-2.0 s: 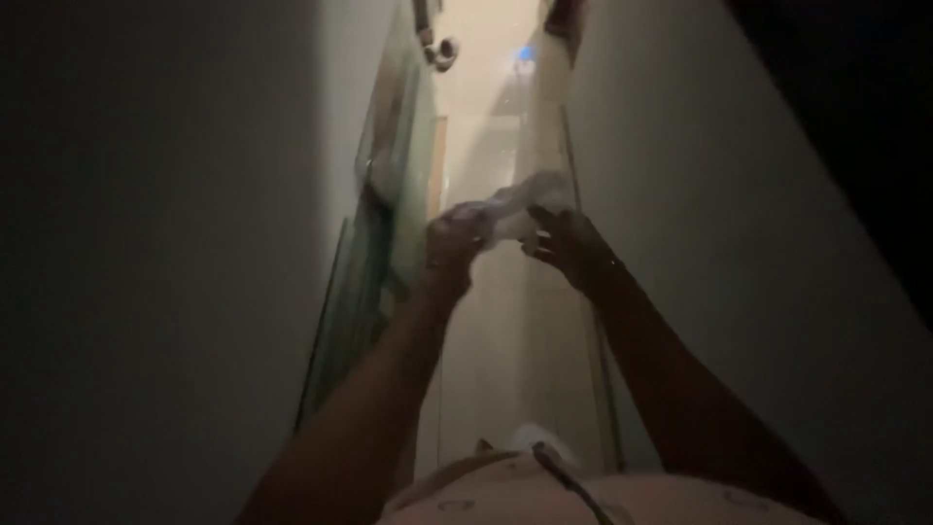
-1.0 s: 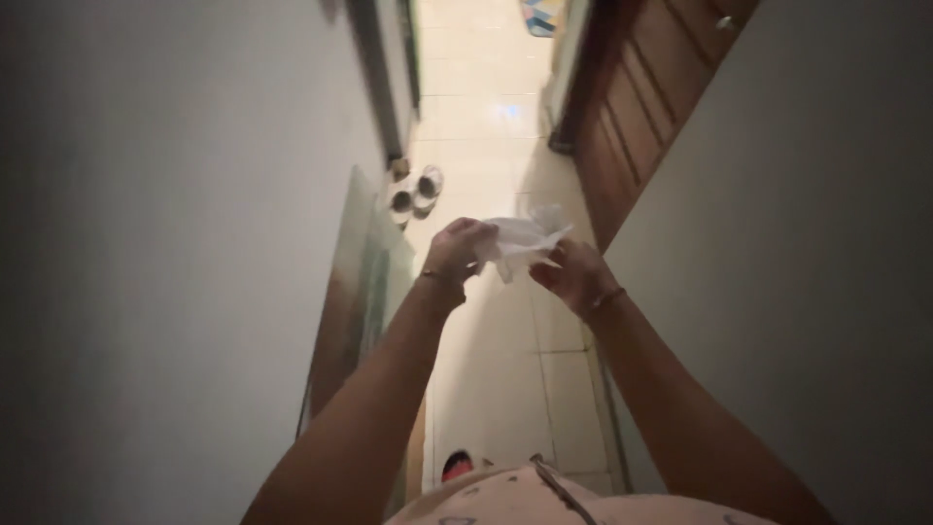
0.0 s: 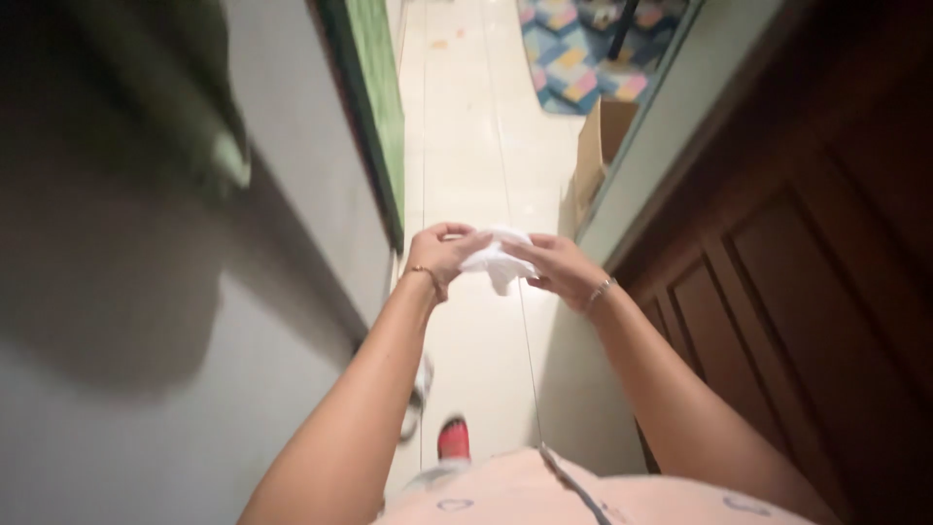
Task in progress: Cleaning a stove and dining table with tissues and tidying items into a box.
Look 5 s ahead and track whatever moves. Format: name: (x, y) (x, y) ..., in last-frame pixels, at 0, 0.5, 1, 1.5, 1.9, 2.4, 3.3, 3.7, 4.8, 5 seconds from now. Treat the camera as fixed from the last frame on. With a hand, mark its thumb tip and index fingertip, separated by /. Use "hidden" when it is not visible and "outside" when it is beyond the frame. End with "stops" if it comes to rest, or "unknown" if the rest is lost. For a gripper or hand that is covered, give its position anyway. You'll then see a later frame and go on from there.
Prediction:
white tissue wad: (497, 255) (551, 41) outside outside outside outside outside outside outside outside
left hand: (485, 230)/(473, 226) (530, 68)/(529, 72) outside outside outside outside outside outside outside outside
right hand: (507, 243)/(503, 248) (557, 25)/(551, 32) outside outside outside outside outside outside outside outside

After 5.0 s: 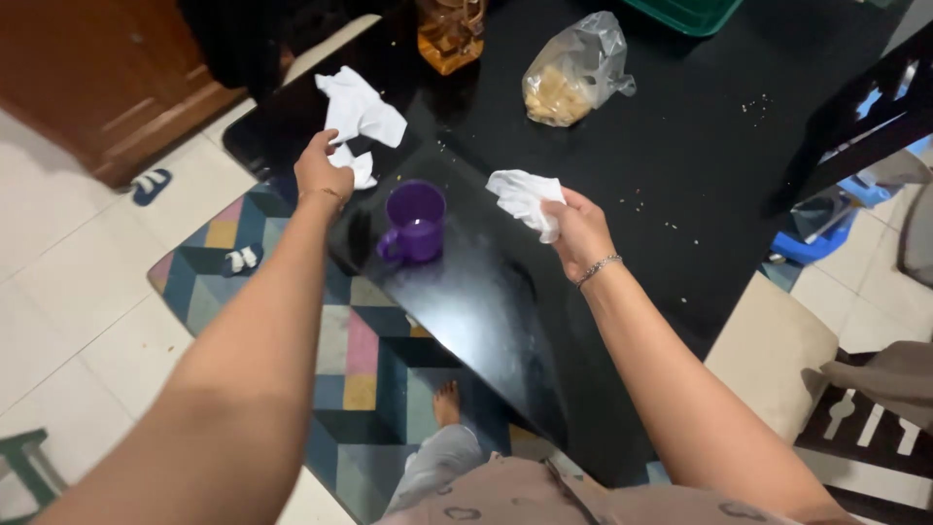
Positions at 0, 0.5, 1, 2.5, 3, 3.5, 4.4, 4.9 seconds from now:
white tissue wad: (526, 200) (539, 189) (601, 183) (687, 214) (807, 92) (598, 246) (793, 86) (579, 194)
crumpled white tissues: (357, 122) (374, 139) (568, 180) hidden hidden hidden hidden hidden
left hand: (339, 168)/(331, 133) (368, 126)/(366, 109) (594, 183)/(581, 182) (648, 337)/(631, 321) (648, 219)/(638, 209) (639, 189)/(633, 181) (626, 186)/(621, 180) (581, 223)/(576, 218)
right hand: (545, 203)/(535, 188) (554, 190)/(550, 180) (604, 180)/(583, 169) (682, 247)/(669, 225) (807, 112)/(808, 91) (617, 234)/(605, 236) (785, 107)/(789, 86) (601, 228)/(572, 211)

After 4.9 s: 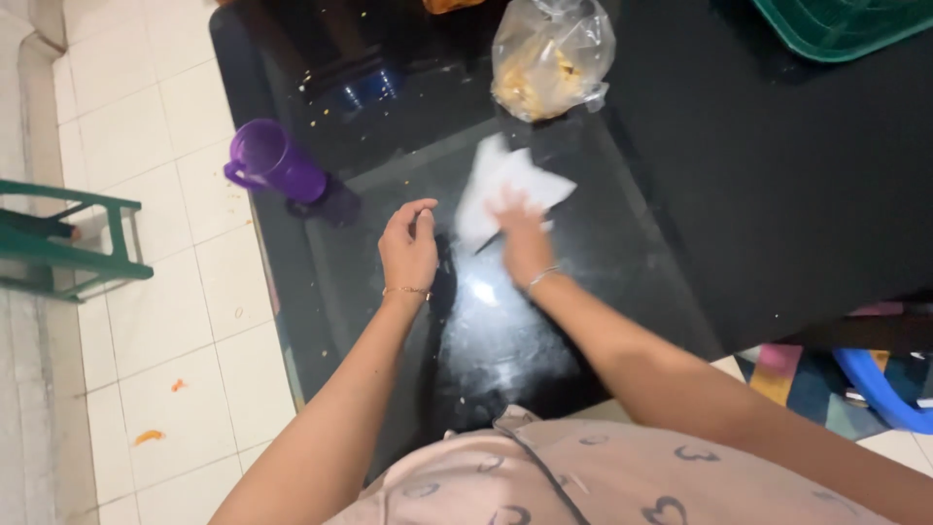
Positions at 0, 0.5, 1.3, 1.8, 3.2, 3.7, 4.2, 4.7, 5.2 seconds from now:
white tissue wad: (506, 187) (471, 283) (521, 321) (722, 294) (338, 284) (449, 219) (439, 292) (383, 289) (349, 243)
purple plastic mug: (276, 162) (276, 162) (276, 162) (276, 162) (276, 162) (276, 162) (276, 162) (276, 162) (416, 184)
left hand: (427, 213)/(435, 207) (446, 315)/(444, 283) (520, 367)/(537, 345) (697, 344)/(733, 322) (349, 323)/(344, 296) (450, 254)/(454, 229) (433, 354)/(456, 320) (370, 337)/(400, 313) (336, 274)/(359, 261)
right hand: (517, 235)/(487, 202) (479, 325)/(451, 299) (676, 378)/(669, 359) (784, 359)/(790, 347) (482, 357)/(534, 272) (486, 354)/(530, 272) (475, 334)/(507, 291) (292, 205)/(347, 131) (381, 197)/(437, 180)

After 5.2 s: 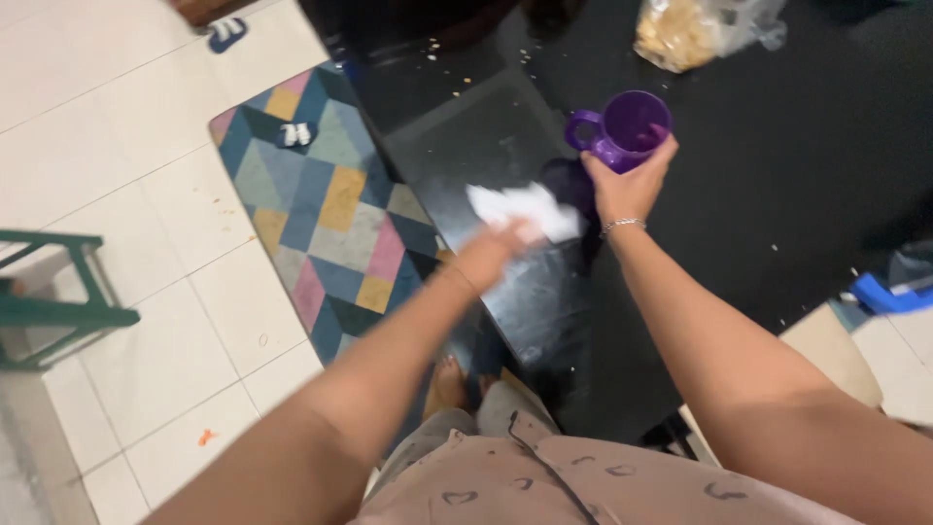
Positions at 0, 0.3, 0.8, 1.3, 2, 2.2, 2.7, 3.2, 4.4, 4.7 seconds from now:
white tissue wad: (525, 211) (444, 139) (395, 69) (477, 28) outside outside outside outside outside outside
purple plastic mug: (628, 133) (710, 147) (693, 149) stops
left hand: (517, 246)/(536, 229) (466, 171)/(476, 144) (425, 132)/(448, 91) (473, 63)/(486, 47) (344, 19)/outside (444, 26)/outside outside outside outside (584, 9)/outside
right hand: (583, 152)/(652, 124) (659, 156)/(740, 146) (648, 216)/(669, 217) (587, 88)/(599, 73) (556, 75)/(579, 55) (565, 64)/(593, 48) (574, 26)/(605, 13) outside outside outside

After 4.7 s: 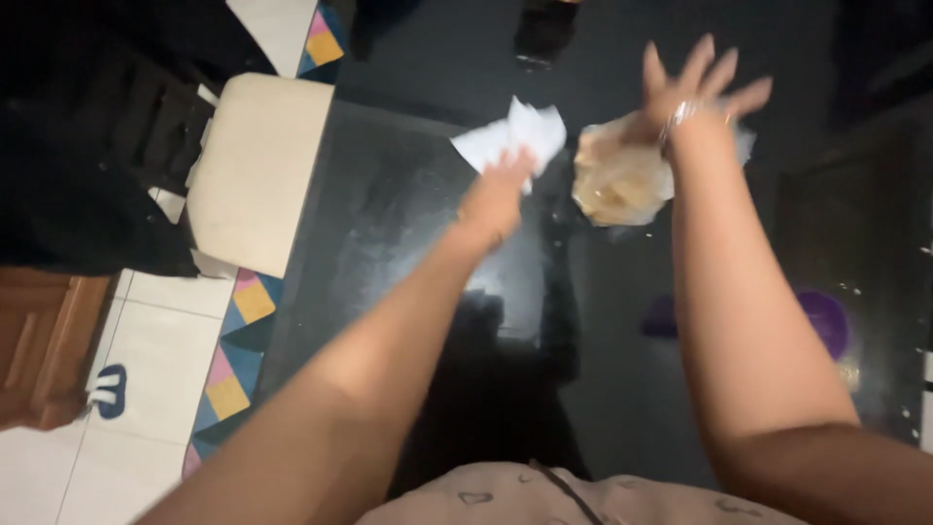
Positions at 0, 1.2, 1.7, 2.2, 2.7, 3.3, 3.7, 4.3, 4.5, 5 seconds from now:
white tissue wad: (510, 140) (523, 442) (290, 448) (304, 397) (344, 321) (359, 465) (365, 212) (418, 211) stops
clear plastic bag of snacks: (641, 172) (608, 353) (614, 337) (614, 337) (614, 337) (614, 337) (614, 337) (605, 312) (559, 296) (497, 300)
left hand: (498, 202)/(524, 157) (496, 450)/(524, 419) (316, 457)/(342, 430) (373, 386)/(366, 369) (337, 318)/(365, 315) (353, 432)/(381, 453) (379, 227)/(401, 229) (496, 234)/(557, 196) (551, 309)/(654, 278) (571, 285)/(600, 273)
right hand: (583, 150)/(651, 39) (600, 327)/(667, 284) (334, 412)/(316, 377) (399, 364)/(347, 354) (395, 336)/(414, 322) outside/(447, 519) (459, 509)/(478, 505) (614, 331)/(618, 338) (566, 308)/(592, 307) (500, 275)/(530, 272)

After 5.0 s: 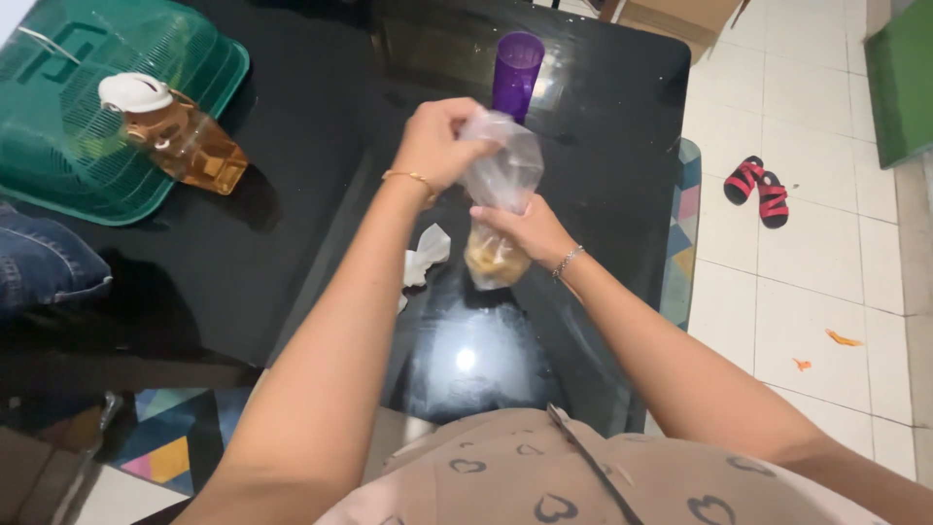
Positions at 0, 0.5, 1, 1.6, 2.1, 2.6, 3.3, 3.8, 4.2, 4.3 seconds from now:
white tissue wad: (423, 260) (423, 260) (423, 260) (423, 260) (423, 260) (423, 260) (423, 260) (423, 260) (414, 273) (411, 277)
clear plastic bag of snacks: (499, 204) (520, 265) (557, 315) (601, 302) (568, 309) (571, 306) (409, 284) (251, 138) (236, 109) (236, 109)
left hand: (496, 148)/(490, 133) (470, 227)/(464, 215) (520, 277)/(531, 270) (593, 304)/(590, 295) (568, 269)/(565, 257) (570, 282)/(567, 261) (376, 224)/(376, 222) (327, 161)/(313, 155) (423, 316)/(442, 287) (404, 329)/(437, 297)
right hand: (477, 213)/(474, 199) (533, 266)/(532, 256) (564, 300)/(553, 282) (576, 276)/(563, 273) (574, 274)/(557, 260) (576, 269)/(557, 265) (410, 262)/(409, 250) (437, 274)/(458, 233) (463, 268)/(480, 237) (464, 269)/(482, 240)

